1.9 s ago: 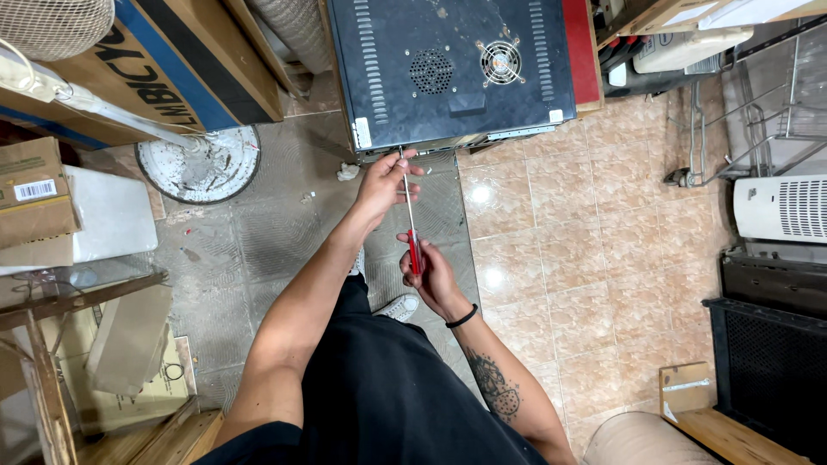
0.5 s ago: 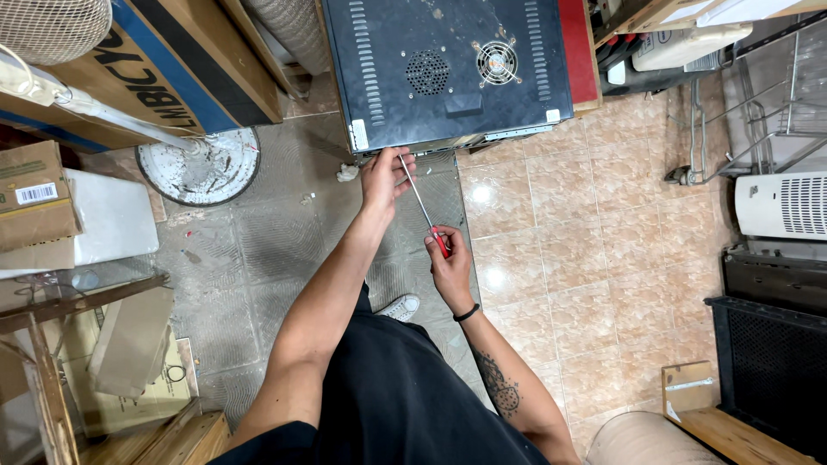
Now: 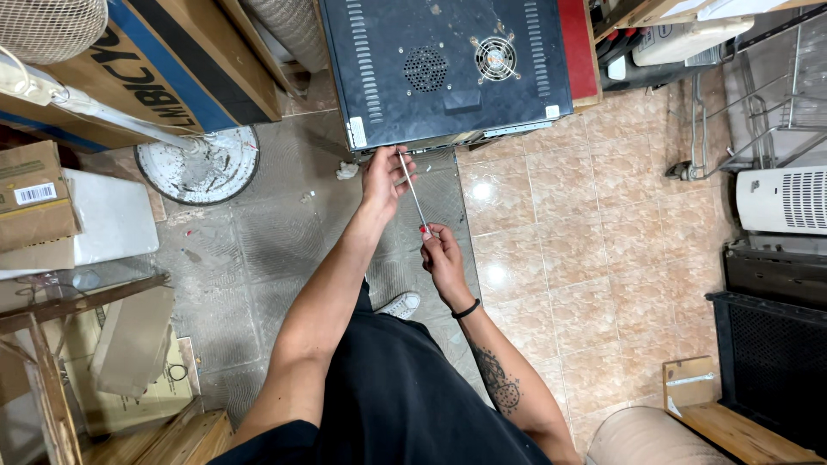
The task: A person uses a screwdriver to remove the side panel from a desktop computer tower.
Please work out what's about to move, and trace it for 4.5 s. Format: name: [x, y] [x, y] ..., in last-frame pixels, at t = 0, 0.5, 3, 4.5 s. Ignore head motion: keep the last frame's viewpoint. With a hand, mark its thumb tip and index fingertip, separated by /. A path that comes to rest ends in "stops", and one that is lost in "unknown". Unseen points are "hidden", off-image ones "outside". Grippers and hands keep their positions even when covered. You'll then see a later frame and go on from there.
red-handled screwdriver: [419, 211] [442, 191] outside [553, 63]
right hand: [427, 231]/[423, 226] [432, 215]/[440, 216] outside [551, 86]/[562, 73]

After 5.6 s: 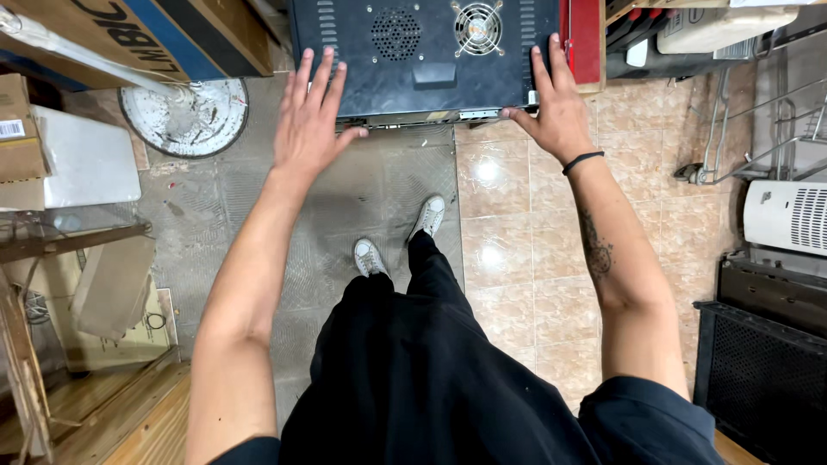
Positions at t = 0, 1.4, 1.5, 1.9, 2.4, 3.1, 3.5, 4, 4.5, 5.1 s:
black desktop computer tower: [424, 52] [424, 52] outside outside outside outside outside outside outside [337, 6]
left hand: [367, 134]/[337, 60] [356, 119]/[350, 75] [356, 117]/[350, 74] [357, 120]/[347, 76] [366, 124]/[343, 65] [360, 116]/[326, 56] [348, 113]/[305, 57] [324, 97]/[283, 64] [324, 85]/[293, 70] [251, 26]/outside
right hand: [498, 110]/[536, 44] [511, 103]/[528, 57] [513, 102]/[529, 57] [513, 107]/[529, 59] [507, 109]/[527, 48] [524, 86]/[535, 41] [531, 69]/[551, 39] [542, 50]/[551, 39] [533, 45]/[545, 28] [485, 48]/[471, 45]

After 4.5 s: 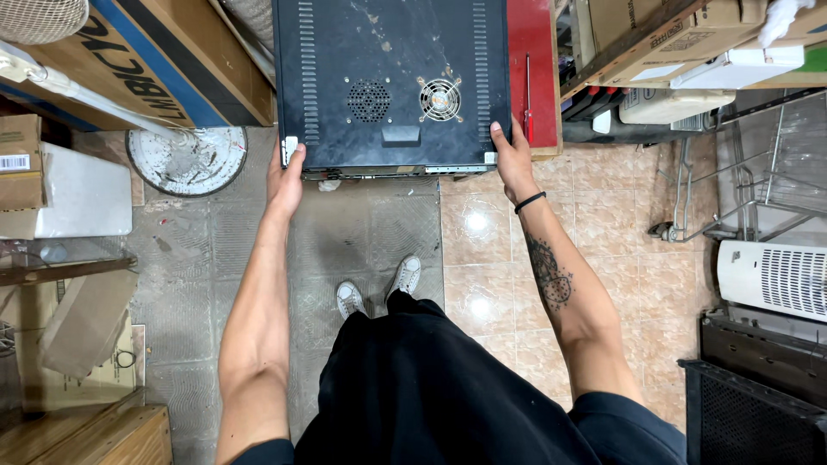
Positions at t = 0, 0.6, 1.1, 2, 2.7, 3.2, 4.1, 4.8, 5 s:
red-handled screwdriver: [527, 101] [527, 101] [527, 101] [527, 101] [527, 101] [531, 99] [466, 236] [385, 223] [385, 221]
black desktop computer tower: [392, 78] [318, 82] [332, 60] [442, 90] [440, 56] [451, 52] stops
left hand: [307, 142]/[283, 128] [240, 97]/[192, 59] [386, 82]/[331, 24] [366, 63]/[343, 9] [363, 80]/[353, 22] [369, 84]/[353, 29] [410, 200]/[434, 168] [405, 186]/[418, 151] [404, 183]/[419, 151]
right hand: [491, 117]/[502, 104] [449, 118]/[439, 114] [452, 126]/[444, 129] [518, 124]/[504, 88] [519, 137]/[522, 131] [513, 131]/[524, 128] [475, 283]/[473, 256] [400, 271]/[391, 252] [399, 270]/[391, 251]

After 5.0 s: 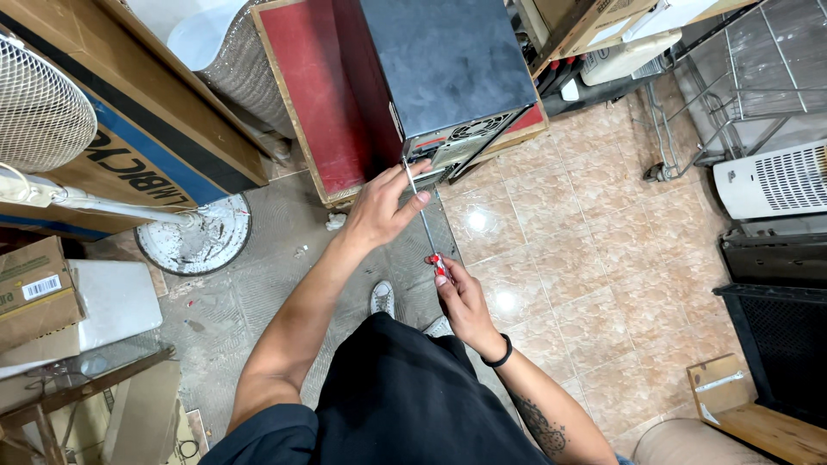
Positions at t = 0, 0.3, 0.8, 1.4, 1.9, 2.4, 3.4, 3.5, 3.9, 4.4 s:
left hand: [427, 195]/[431, 164] [426, 194]/[431, 164] [426, 193]/[431, 163] [425, 191]/[432, 170] [416, 183]/[431, 174] [412, 177]/[425, 161] stops
right hand: [442, 274]/[428, 261] [440, 277]/[426, 262] [440, 279]/[427, 263] [435, 279]/[428, 259] [429, 283]/[416, 266] [425, 281]/[426, 258] [424, 284]/[431, 259] [430, 286]/[420, 262] [432, 284]/[421, 258] [441, 274]/[425, 253]

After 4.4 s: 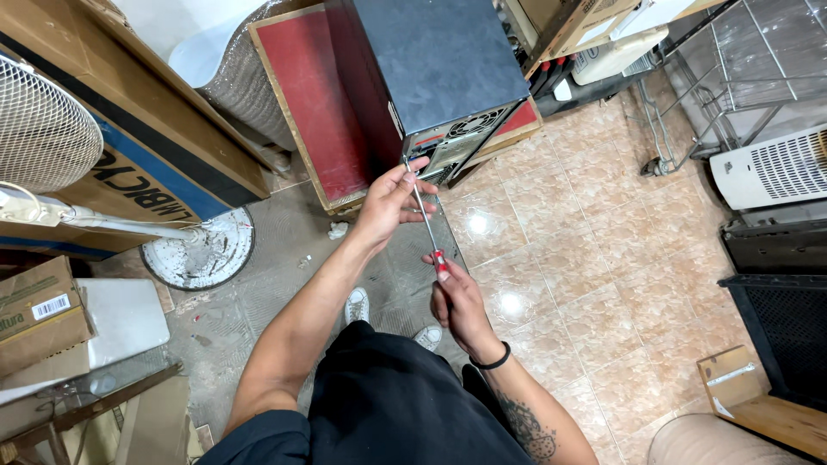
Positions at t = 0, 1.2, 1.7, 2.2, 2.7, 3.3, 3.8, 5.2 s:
red-handled screwdriver: [428, 230] [427, 239] [433, 232] [425, 236] [434, 235] [433, 228] [441, 231] [668, 50]
left hand: [412, 174]/[425, 160] [409, 172]/[422, 160] [410, 170]/[425, 159] [405, 168]/[422, 160] [411, 166]/[426, 160] [404, 161]/[421, 158] [406, 164]/[426, 164] [483, 225]/[482, 221]
right hand: [446, 272]/[429, 254] [443, 275]/[427, 254] [435, 274]/[438, 252] [429, 280]/[438, 260] [442, 275]/[444, 252] [450, 274]/[445, 254] [465, 275]/[456, 262] [637, 70]/[647, 61]

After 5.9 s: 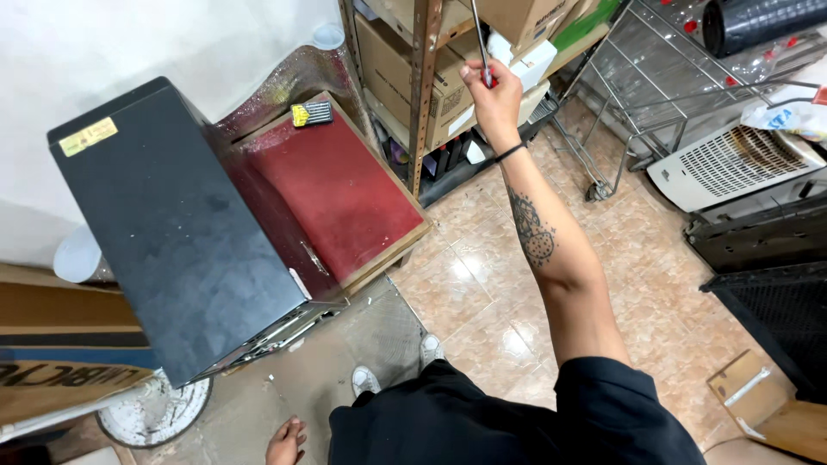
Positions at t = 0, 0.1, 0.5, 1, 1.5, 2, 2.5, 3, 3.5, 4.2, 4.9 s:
red-handled screwdriver: [482, 49] [476, 32] outside [465, 24] [388, 185] [366, 229] [356, 225] [353, 227] [341, 251] [311, 311] [311, 311]
left hand: [297, 414]/[299, 417] [311, 407]/[313, 410] [345, 416]/[345, 421] [345, 413]/[343, 416] [318, 426]/[317, 423] outside outside outside [279, 418]/[277, 408] [243, 434]/[242, 409] outside
right hand: [464, 66]/[464, 66] [458, 47]/[458, 47] [443, 8]/[438, 12] [455, 47]/[455, 33] [410, 206]/[404, 200] [379, 250]/[379, 234] [365, 248]/[370, 236] [363, 249]/[368, 239] [340, 268]/[336, 257] [273, 441]/[261, 423] [394, 299]/[374, 273]

